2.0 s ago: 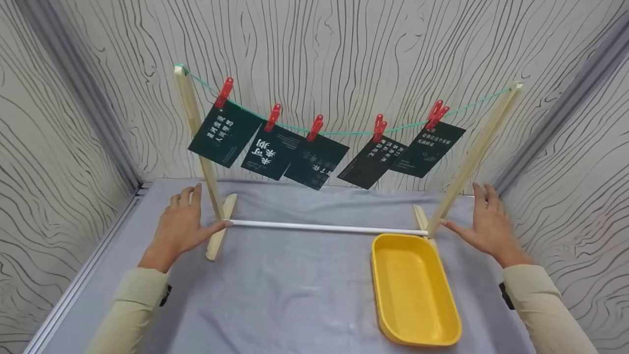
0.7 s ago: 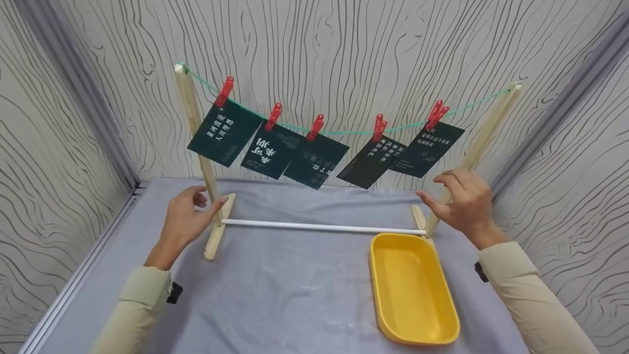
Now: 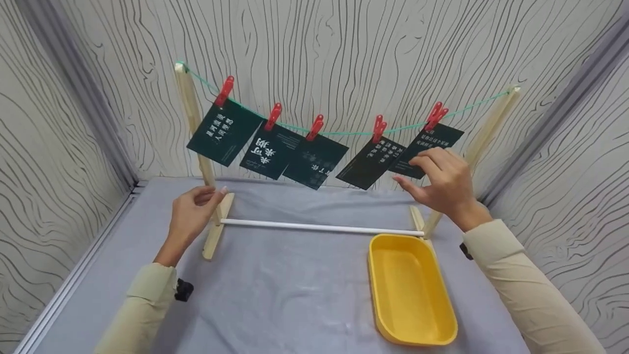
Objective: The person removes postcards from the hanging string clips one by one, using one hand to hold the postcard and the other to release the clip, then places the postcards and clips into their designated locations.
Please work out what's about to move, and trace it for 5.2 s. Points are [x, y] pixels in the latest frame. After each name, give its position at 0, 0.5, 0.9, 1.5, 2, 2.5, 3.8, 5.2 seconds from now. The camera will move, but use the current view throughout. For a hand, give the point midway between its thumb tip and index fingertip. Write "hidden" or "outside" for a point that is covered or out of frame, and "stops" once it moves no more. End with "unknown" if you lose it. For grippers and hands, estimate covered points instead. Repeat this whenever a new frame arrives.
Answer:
left hand: [228, 198] [227, 193] [224, 190] [220, 186] [223, 182] [223, 181] [232, 174] [233, 167]
right hand: [410, 179] [392, 178] [381, 169] [371, 152] [354, 143] [339, 137] [299, 122] [255, 105]

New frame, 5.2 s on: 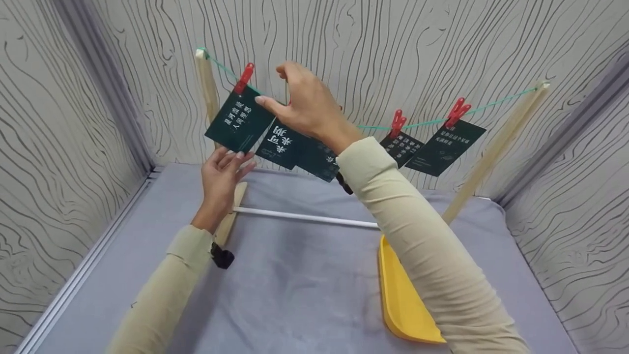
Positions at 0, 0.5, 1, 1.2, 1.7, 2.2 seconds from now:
left hand: [249, 156] [243, 157] [241, 153] [241, 151] [233, 151] [236, 155]
right hand: [275, 95] [266, 94] [262, 89] [258, 90] [262, 92] [250, 86]

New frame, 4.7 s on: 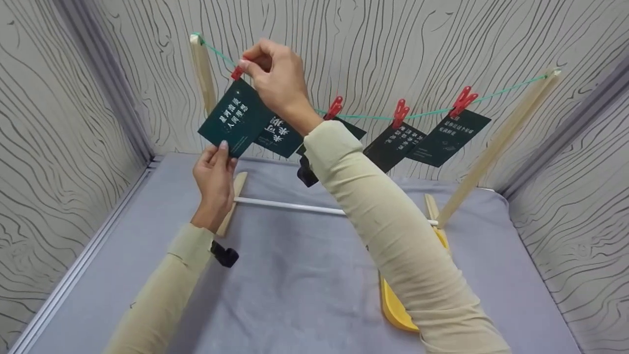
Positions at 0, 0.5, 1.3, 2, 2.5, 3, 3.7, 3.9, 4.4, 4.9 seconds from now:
dark green postcard with two lines of white text: [237, 117] [240, 123] [240, 135] [251, 149] [263, 161] [292, 190] [315, 230] [320, 235] [328, 259] [329, 267]
red plastic clothespin: [243, 68] [246, 66] [256, 72] [271, 100] [289, 127] [316, 163] [344, 195] [348, 200] [368, 212] [379, 219]
left hand: [234, 150] [235, 155] [236, 165] [246, 177] [255, 186] [280, 207] [301, 234] [305, 238] [317, 251] [325, 253]
right hand: [249, 71] [256, 67] [269, 76] [279, 105] [298, 133] [323, 169] [348, 201] [350, 207] [366, 220] [376, 227]

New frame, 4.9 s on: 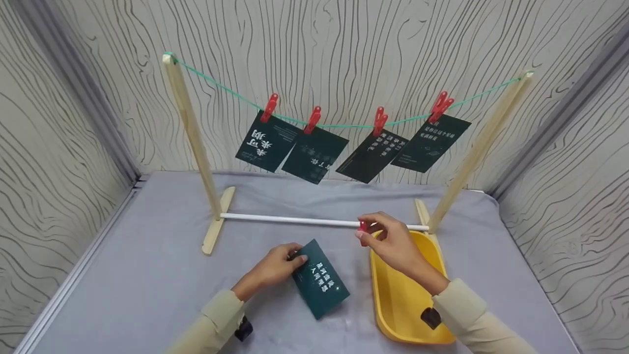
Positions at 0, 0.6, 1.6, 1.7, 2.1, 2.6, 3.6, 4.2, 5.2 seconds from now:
dark green postcard with two lines of white text: [319, 278] [325, 287] [322, 292] stops
red plastic clothespin: [366, 227] [384, 238] [395, 247] [394, 248] [388, 251] hidden hidden hidden hidden
left hand: [315, 263] [324, 268] [331, 275] [332, 276] [335, 275] [334, 279] [334, 280] [335, 274] [323, 260]
right hand: [364, 235] [382, 248] [396, 257] [396, 258] [395, 263] [392, 261] [391, 258] [392, 259] [393, 239]

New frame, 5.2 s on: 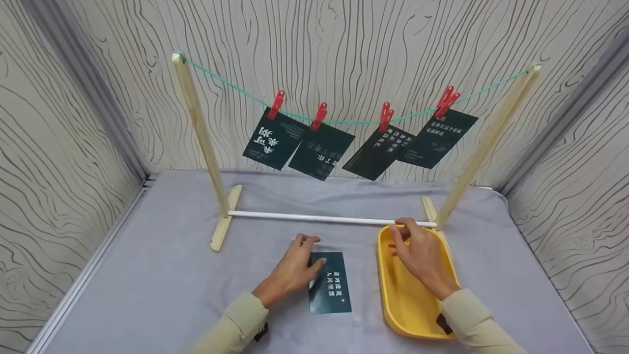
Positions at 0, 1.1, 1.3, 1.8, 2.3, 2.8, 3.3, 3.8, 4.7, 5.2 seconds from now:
left hand: [330, 256] [303, 227] [302, 226] [290, 215] [280, 207] [267, 198] [261, 188] [263, 187] [265, 183] [269, 184]
right hand: [400, 235] [385, 226] [382, 225] [376, 221] [364, 215] [363, 189] [352, 177] [340, 169] [321, 143] [311, 141]

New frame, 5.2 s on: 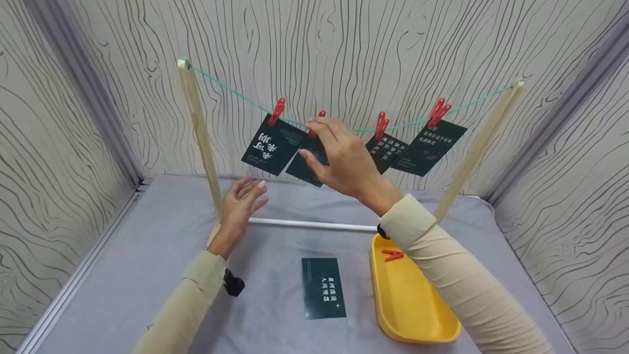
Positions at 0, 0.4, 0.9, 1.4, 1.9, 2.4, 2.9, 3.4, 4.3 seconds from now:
left hand: [267, 189] [269, 188] [272, 186] [274, 182] [273, 179] stops
right hand: [310, 147] [311, 141] [308, 129] [297, 123] [291, 118] [285, 115] [283, 112] [285, 112] [290, 109]

